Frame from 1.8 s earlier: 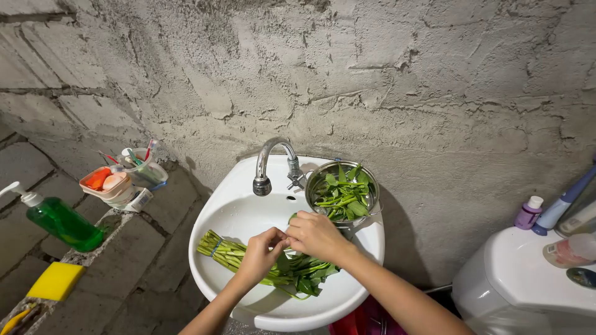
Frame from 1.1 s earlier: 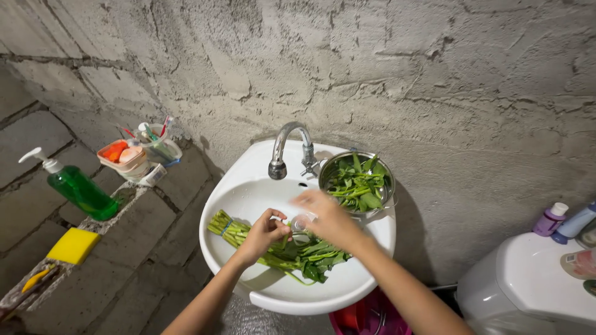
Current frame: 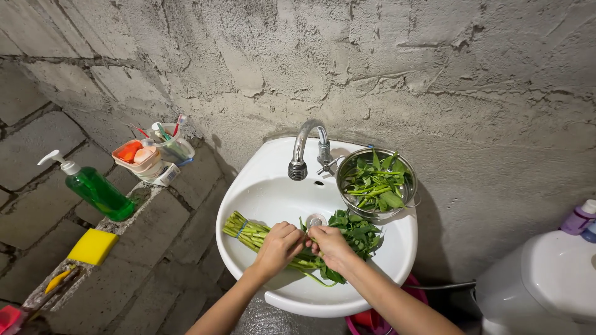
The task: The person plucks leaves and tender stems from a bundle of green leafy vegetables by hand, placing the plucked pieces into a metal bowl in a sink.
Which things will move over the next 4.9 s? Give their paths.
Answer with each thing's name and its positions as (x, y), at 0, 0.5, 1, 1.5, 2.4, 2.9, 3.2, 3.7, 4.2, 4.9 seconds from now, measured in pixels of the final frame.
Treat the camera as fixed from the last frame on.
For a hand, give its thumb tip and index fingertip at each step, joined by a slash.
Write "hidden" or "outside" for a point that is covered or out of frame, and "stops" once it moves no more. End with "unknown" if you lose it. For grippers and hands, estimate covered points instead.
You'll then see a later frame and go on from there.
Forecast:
single leafy green sprig: hidden hidden hidden (312, 244) (343, 219) (367, 189) (351, 189) (335, 185) (332, 176) (334, 187)
left hand: (302, 245)/(300, 240) (289, 253)/(293, 248) (292, 255)/(295, 248) (288, 253)/(293, 242) (326, 248)/(331, 230) (335, 212)/(335, 207) (328, 204)/(330, 207) (325, 199)/(327, 202) (328, 194)/(324, 197) (326, 209)/(324, 199)
right hand: (308, 233)/(308, 237) (358, 177)/(365, 158) (322, 252)/(321, 250) (328, 254)/(323, 239) (354, 219)/(337, 202) (390, 190)/(386, 164) (368, 197)/(370, 190) (339, 200)/(337, 193) (343, 185)/(342, 181) (340, 195)/(341, 190)

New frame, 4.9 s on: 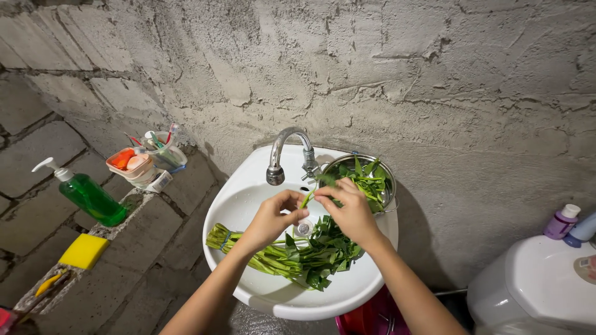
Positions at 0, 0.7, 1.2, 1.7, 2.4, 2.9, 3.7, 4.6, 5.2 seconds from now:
single leafy green sprig: (313, 192) (307, 186) (308, 185) (317, 190) (304, 195) (289, 202) (303, 211) (294, 212) hidden
left hand: (305, 213)/(304, 203) (297, 208)/(294, 207) (299, 204)/(298, 201) (299, 206)/(297, 202) (294, 206)/(294, 200) (288, 216)/(287, 208) (298, 221)/(298, 218) (296, 221)/(293, 208) (279, 236)/(279, 229)
right hand: (317, 199)/(319, 194) (302, 208)/(305, 207) (352, 166)/(349, 155) (352, 182)/(346, 171) (311, 196)/(311, 193) (304, 203)/(297, 184) (309, 201)/(309, 197) (328, 178)/(331, 167) (290, 233)/(288, 226)

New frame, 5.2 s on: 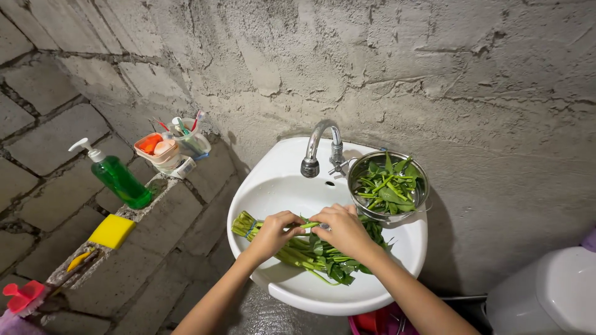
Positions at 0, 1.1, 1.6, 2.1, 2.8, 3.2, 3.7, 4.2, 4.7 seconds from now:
bundle of leafy green stalks: (305, 249) (298, 253) (304, 251) (296, 237) (251, 223) (250, 225) (259, 224) (265, 225) (272, 232)
left hand: (303, 231)/(303, 224) (296, 240)/(292, 240) (285, 285)/(298, 240) (280, 247)/(300, 226) (253, 227)/(254, 193) (263, 223)/(262, 209) (265, 214)/(270, 198) (307, 222)/(312, 212) (327, 226)/(326, 208)
right hand: (315, 230)/(313, 221) (357, 178)/(358, 167) (334, 285)/(328, 256) (323, 253)/(320, 217) (307, 216)/(308, 210) (309, 197)/(316, 182) (305, 231)/(310, 205) (321, 236)/(330, 215) (352, 233)/(356, 202)

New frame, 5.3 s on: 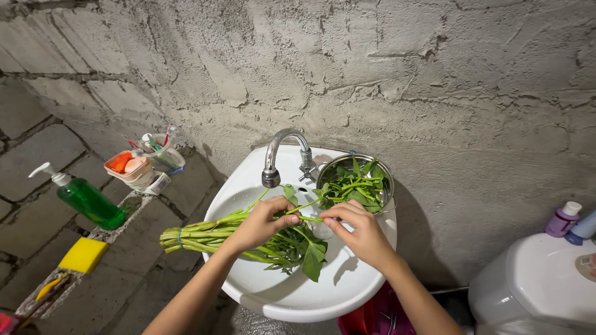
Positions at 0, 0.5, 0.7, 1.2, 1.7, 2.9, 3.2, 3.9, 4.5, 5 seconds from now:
left hand: (298, 222)/(295, 216) (299, 220)/(295, 216) (299, 221)/(293, 216) (299, 224)/(294, 218) (295, 210)/(291, 211) (292, 208)/(291, 204) (287, 208)/(285, 203) (285, 211)/(285, 204) (289, 207)/(288, 200) (285, 206)/(291, 204)
right hand: (328, 221)/(325, 214) (320, 225)/(312, 217) (315, 228)/(313, 219) (321, 213)/(317, 219) (327, 204)/(324, 197) (348, 176)/(349, 161) (294, 215)/(294, 207) (298, 205)/(294, 207) (314, 197)/(314, 202) (333, 194)/(331, 175)

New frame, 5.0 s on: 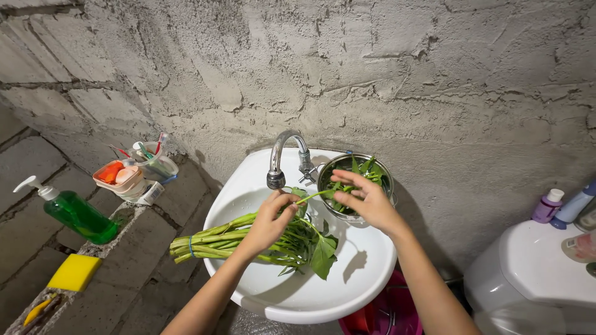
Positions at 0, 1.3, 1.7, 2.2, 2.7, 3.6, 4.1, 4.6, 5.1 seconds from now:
left hand: (294, 206)/(299, 204) (303, 210)/(303, 206) (312, 211)/(309, 208) (319, 212)/(317, 207) (313, 225)/(306, 210) (297, 222)/(296, 213) (286, 224)/(281, 207) (282, 225)/(278, 218) (277, 224)/(273, 219)
right hand: (341, 191)/(337, 172) (342, 197)/(336, 182) (322, 208)/(321, 201) (326, 206)/(327, 203) (318, 196)/(319, 185) (322, 198)/(318, 200) (295, 222)/(293, 212) (289, 228)/(292, 218) (290, 215)/(288, 217)

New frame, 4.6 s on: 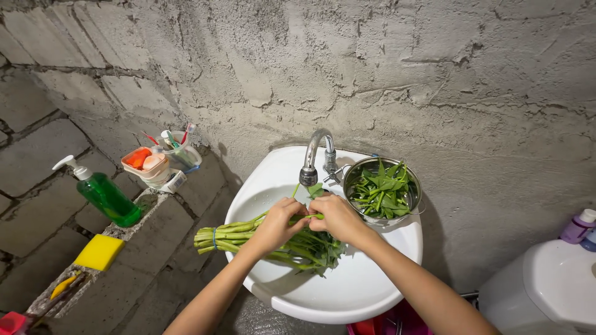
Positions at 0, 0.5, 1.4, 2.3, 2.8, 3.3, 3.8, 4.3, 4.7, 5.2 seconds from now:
bundle of leafy green stalks: (270, 240) (268, 239) (276, 243) (281, 233) (273, 242) stops
metal bowl: (382, 190) (382, 190) (382, 190) (384, 185) (361, 233) (373, 207) (381, 188) stops
left hand: (307, 222)/(304, 215) (304, 221)/(300, 215) (324, 218)/(323, 210) (320, 224)/(327, 213) (302, 246)/(310, 232) (308, 237)/(321, 231) (313, 227)/(311, 217) (313, 222)/(309, 213) (307, 222)/(307, 213) (293, 228)/(292, 220)
right hand: (314, 226)/(317, 216) (312, 213)/(310, 215) (348, 220)/(345, 213) (366, 168)/(366, 157) (344, 236)/(329, 203) (354, 202)/(350, 184) (335, 207)/(338, 188) (318, 222)/(316, 222) (315, 221)/(312, 222) (332, 199)/(328, 191)

